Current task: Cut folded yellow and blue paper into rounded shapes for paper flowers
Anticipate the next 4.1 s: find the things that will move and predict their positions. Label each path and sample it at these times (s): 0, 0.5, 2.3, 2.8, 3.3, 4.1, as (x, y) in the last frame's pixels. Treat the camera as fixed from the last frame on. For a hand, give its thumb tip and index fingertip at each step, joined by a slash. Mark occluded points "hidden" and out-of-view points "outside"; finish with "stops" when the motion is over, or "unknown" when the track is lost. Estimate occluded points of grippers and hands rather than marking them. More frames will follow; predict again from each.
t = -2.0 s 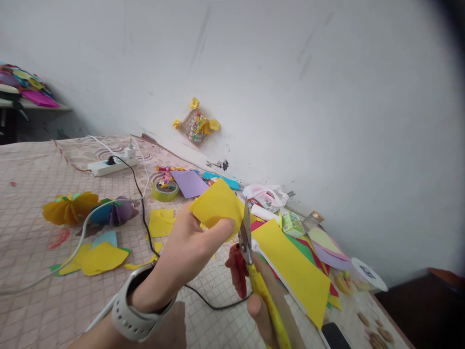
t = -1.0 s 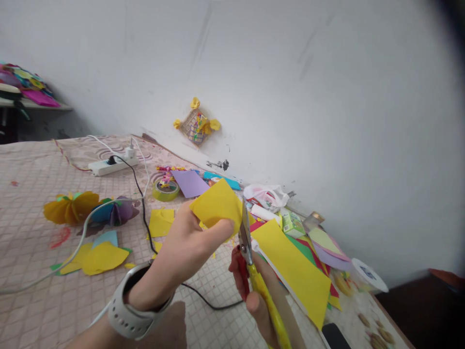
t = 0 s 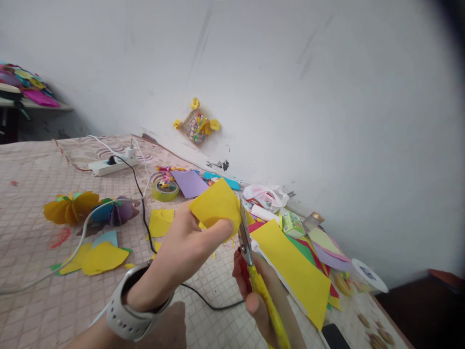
folded yellow paper piece: (216, 207) (215, 207) (215, 214) (216, 214) (218, 211) (221, 215)
left hand: (234, 221)/(229, 228) (231, 221)/(226, 223) (228, 229)/(228, 224) (229, 227)/(229, 222) (226, 226)/(231, 223) (228, 231)/(231, 229)

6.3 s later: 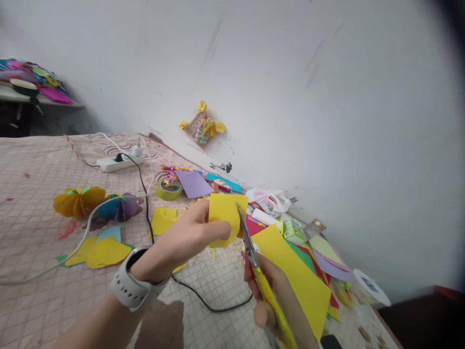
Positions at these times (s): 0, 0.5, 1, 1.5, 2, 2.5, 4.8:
scissors with red and yellow handles: (256, 268) (319, 276) (310, 265) (313, 262) (248, 270) (254, 270) (258, 272)
folded yellow paper piece: (227, 217) (236, 228) (263, 271) (263, 258) (215, 204) (233, 226) (237, 235)
left hand: (234, 233)/(236, 230) (243, 246)/(247, 243) (263, 285)/(269, 288) (274, 250)/(270, 256) (224, 196)/(219, 204) (247, 218)/(241, 226) (249, 226)/(238, 241)
right hand: (267, 323)/(248, 282) (308, 309)/(286, 278) (268, 274)/(275, 264) (272, 261)/(273, 253) (245, 295)/(230, 277) (244, 309)/(231, 278) (255, 298)/(241, 278)

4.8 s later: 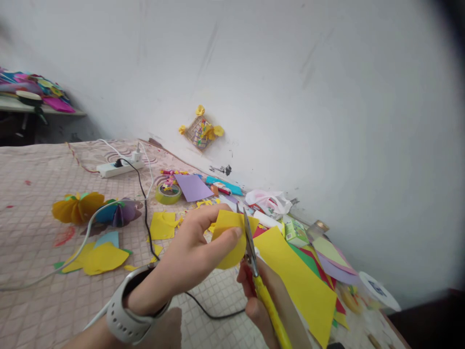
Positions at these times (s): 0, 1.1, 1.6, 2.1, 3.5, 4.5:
scissors with red and yellow handles: (256, 276) hidden hidden (254, 276) (255, 279) (292, 290)
folded yellow paper piece: (231, 238) (219, 236) (217, 238) (217, 239) (209, 243) (216, 238)
left hand: (243, 228)/(232, 243) (238, 232)/(233, 237) (238, 234)/(230, 241) (239, 234)/(226, 240) (234, 237)/(221, 244) (237, 235)/(231, 242)

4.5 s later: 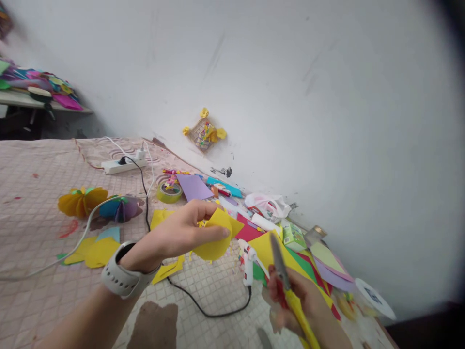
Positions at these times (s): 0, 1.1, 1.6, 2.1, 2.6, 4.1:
scissors with red and yellow handles: (287, 290) (283, 267) (236, 267) (242, 267) (248, 267) (254, 269)
folded yellow paper piece: (216, 235) (239, 249) (207, 202) (212, 210) (227, 226) (236, 235)
left hand: (235, 233)/(230, 239) (255, 249)/(242, 257) (221, 196)/(214, 204) (230, 204)/(217, 216) (245, 221)/(232, 232) (250, 226)/(242, 237)
right hand: (272, 315)/(272, 290) (250, 267)/(257, 261) (227, 281)/(220, 273) unknown

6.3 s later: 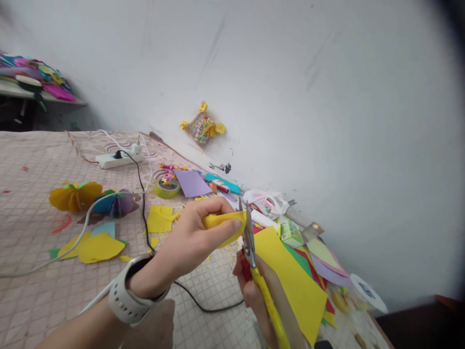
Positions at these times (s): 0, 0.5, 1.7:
right hand: (232, 282)/(235, 275) (233, 280)/(236, 278) (237, 275)/(244, 285)

